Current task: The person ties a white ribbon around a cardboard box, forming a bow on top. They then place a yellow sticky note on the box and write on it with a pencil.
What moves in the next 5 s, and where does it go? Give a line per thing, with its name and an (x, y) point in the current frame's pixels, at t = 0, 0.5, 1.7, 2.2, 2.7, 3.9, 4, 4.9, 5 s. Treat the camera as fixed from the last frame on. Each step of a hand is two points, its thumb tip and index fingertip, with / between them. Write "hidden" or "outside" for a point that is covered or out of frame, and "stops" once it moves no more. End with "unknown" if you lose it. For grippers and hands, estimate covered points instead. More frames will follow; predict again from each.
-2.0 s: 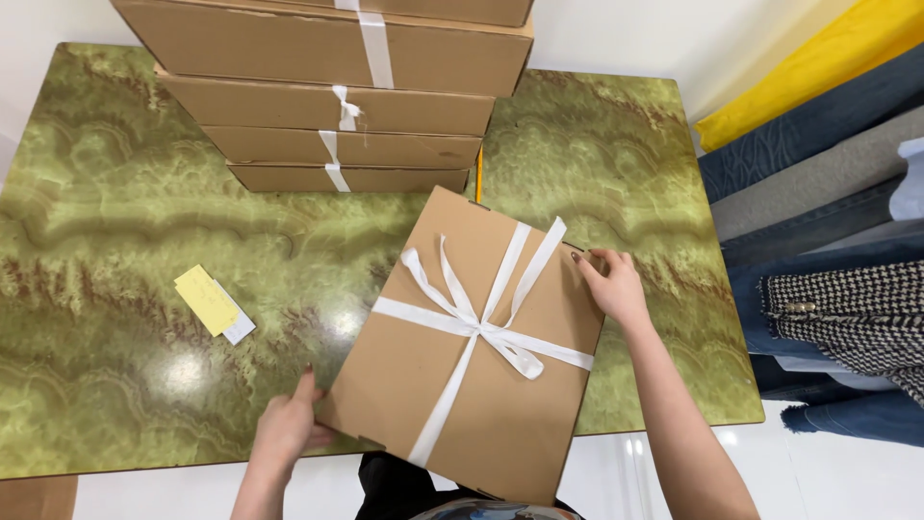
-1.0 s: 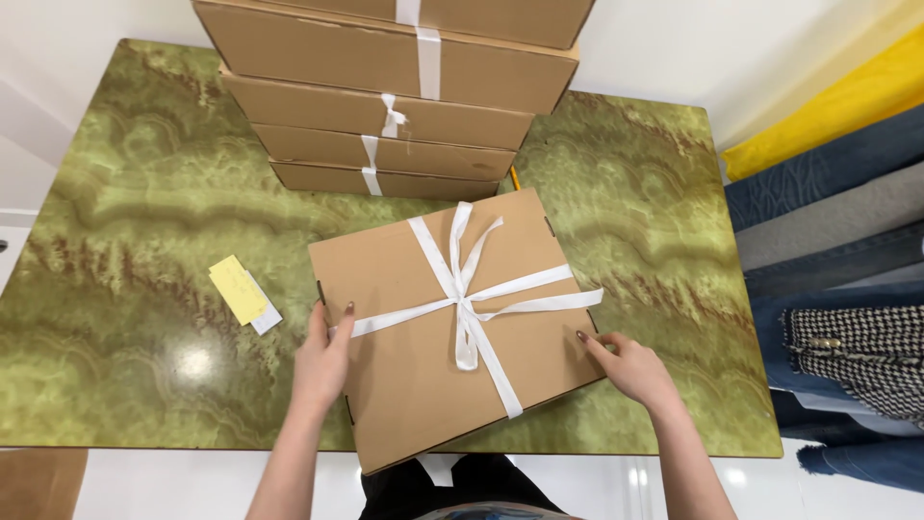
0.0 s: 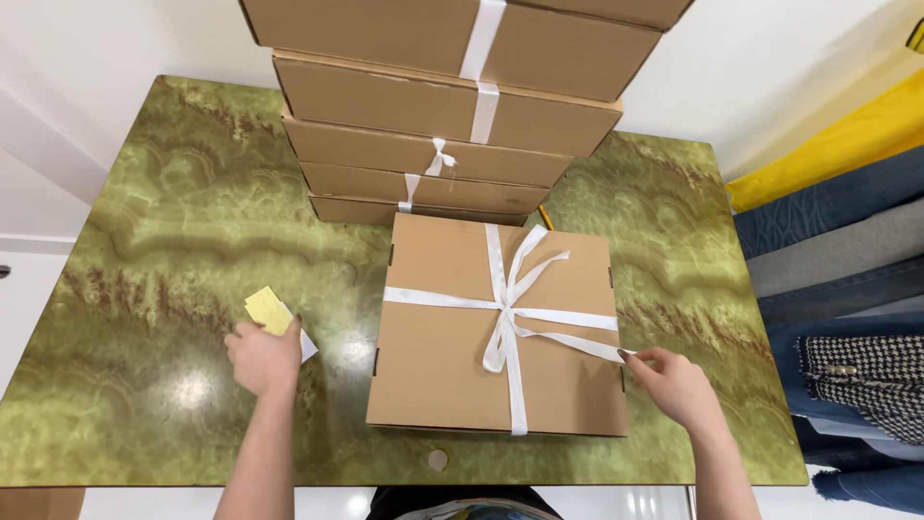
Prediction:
yellow sticky note: (273, 315) (280, 313) (518, 308) (646, 296) (669, 346) (676, 339) (674, 326) (585, 329) (573, 328)
bunch of yellow and white paper slips: (287, 328) (291, 329) (498, 355) (573, 328) (642, 264) (648, 183) stops
left hand: (298, 318)/(257, 333) (304, 332)/(276, 346) (504, 342)/(473, 357) (569, 333)/(539, 342) (642, 271)/(639, 285) (686, 261)/(673, 274) (671, 274)/(664, 289) (541, 328)/(542, 321) (530, 326)/(531, 319)
right hand: (629, 358)/(629, 368) (602, 351)/(603, 357) (521, 287)/(514, 291) (668, 279)/(650, 276) (683, 331)/(674, 335) (683, 320)/(670, 316) (681, 307)/(671, 301) (625, 320)/(601, 286) (615, 311)/(582, 288)

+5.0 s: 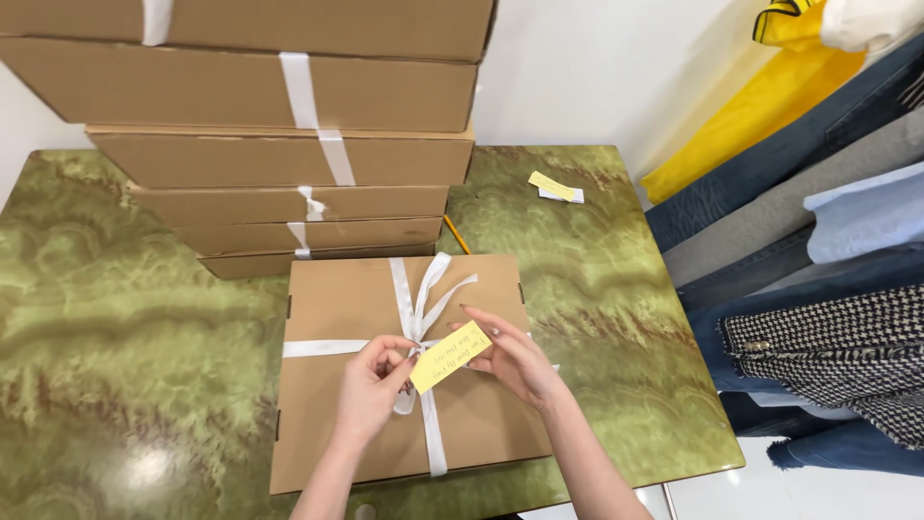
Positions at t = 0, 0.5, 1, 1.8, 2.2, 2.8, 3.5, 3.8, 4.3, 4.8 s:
yellow sticky note: (450, 355) (426, 359) (391, 364) (475, 314) (489, 305) (482, 299) (490, 291) (490, 305) (480, 307) (480, 307)
left hand: (415, 359)/(416, 351) (392, 378)/(388, 363) (373, 380)/(379, 401) (429, 349)/(427, 333) (472, 354)/(468, 320) (483, 352)/(477, 317) (476, 348)/(467, 308) (464, 339)/(455, 301) (470, 339)/(464, 308) (468, 336)/(463, 305)
right hand: (489, 332)/(463, 312) (440, 352)/(429, 330) (417, 339)/(404, 330) (499, 296)/(503, 312) (508, 289)/(515, 304) (476, 279)/(489, 289) (491, 280)/(496, 286) (491, 293)/(484, 298) (472, 243)/(474, 244) (472, 247)/(474, 247)

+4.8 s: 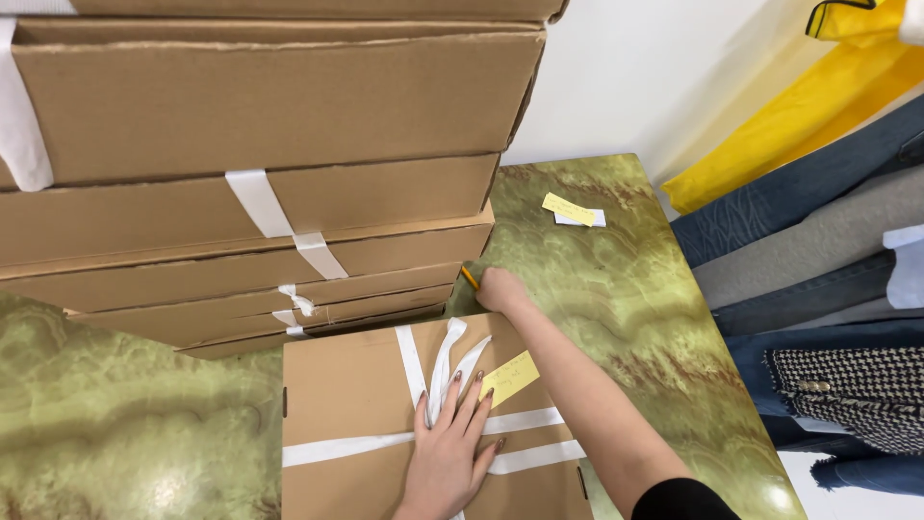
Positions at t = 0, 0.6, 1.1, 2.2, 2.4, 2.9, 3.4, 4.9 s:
orange-yellow pencil: (474, 283) (524, 272) (575, 375) (550, 400) (549, 394) (550, 386) (551, 393) (536, 419)
left hand: (499, 438)/(489, 397) (500, 443)/(495, 404) (501, 454)/(495, 412) (504, 461)/(494, 417) stops
right hand: (486, 292)/(488, 289) (540, 278)/(541, 283) (597, 366)/(595, 366) (514, 393)/(517, 407) (513, 390)/(514, 402) (520, 382)/(523, 395) (519, 384)/(526, 399) (503, 401)/(515, 418)

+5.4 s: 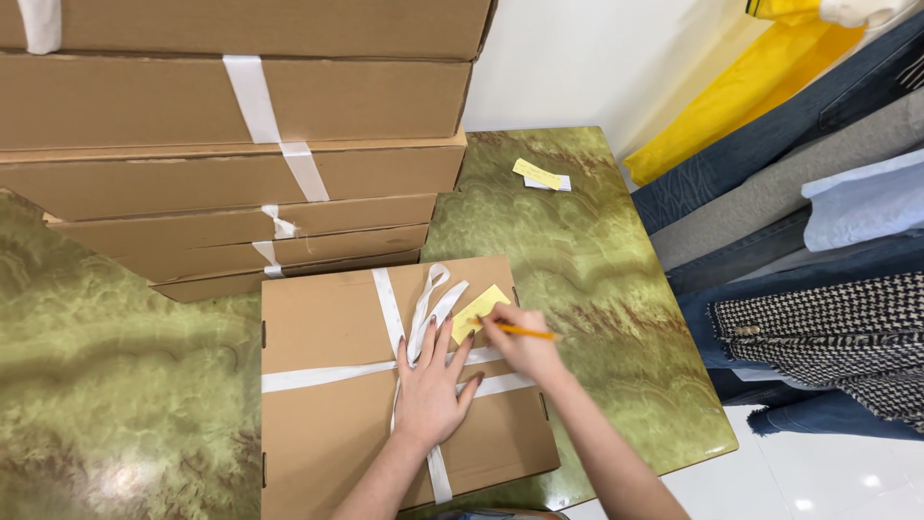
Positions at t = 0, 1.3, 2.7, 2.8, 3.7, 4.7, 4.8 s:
orange-yellow pencil: (517, 329) (520, 329) (526, 320) (537, 313) (518, 319) (521, 319) (526, 312)
right hand: (483, 320)/(491, 334) (486, 321)/(495, 337) (492, 312)/(497, 325) (506, 306)/(508, 318) (485, 313)/(484, 321) (488, 313)/(488, 319) (493, 308)/(491, 316)

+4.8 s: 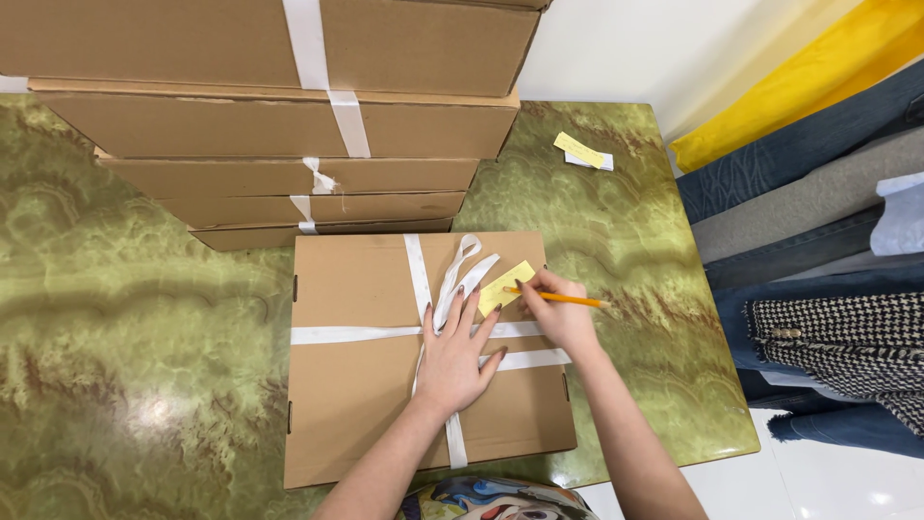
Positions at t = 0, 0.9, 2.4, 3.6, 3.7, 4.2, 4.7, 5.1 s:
orange-yellow pencil: (554, 296) (562, 296) (537, 305) (535, 301) (542, 302) (547, 301) (544, 300) (537, 307)
right hand: (520, 289)/(518, 297) (528, 288)/(525, 295) (503, 304)/(504, 311) stops

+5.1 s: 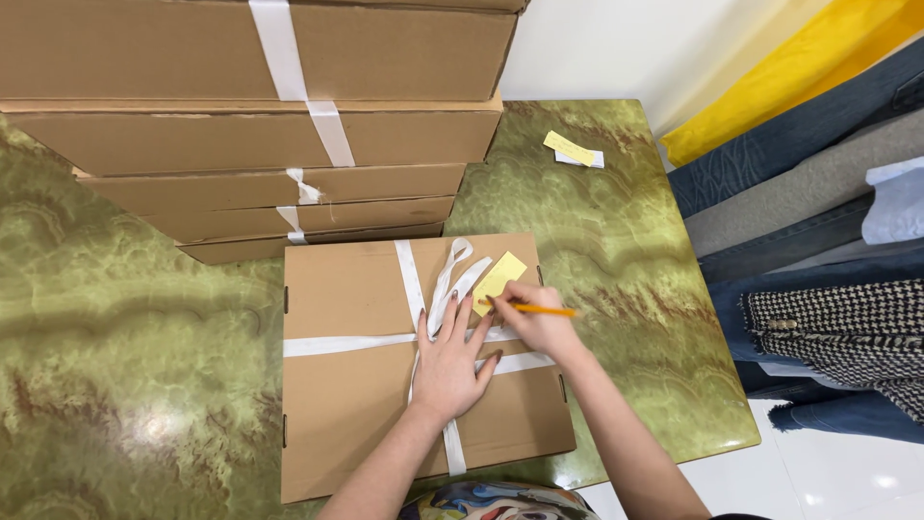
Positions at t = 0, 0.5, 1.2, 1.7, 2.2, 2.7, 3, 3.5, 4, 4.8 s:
orange-yellow pencil: (528, 308) (529, 306) (553, 283) (553, 287) (550, 290) (541, 295) (547, 289) (549, 288) (550, 287) (541, 290)
right hand: (497, 303)/(499, 311) (497, 302)/(499, 310) (516, 278)/(517, 285) (516, 279)/(517, 287) (513, 282)/(516, 289) (505, 287)/(508, 294) (509, 284)/(512, 291) (511, 281)/(512, 289) (511, 280)/(513, 288) (503, 283)/(505, 290)

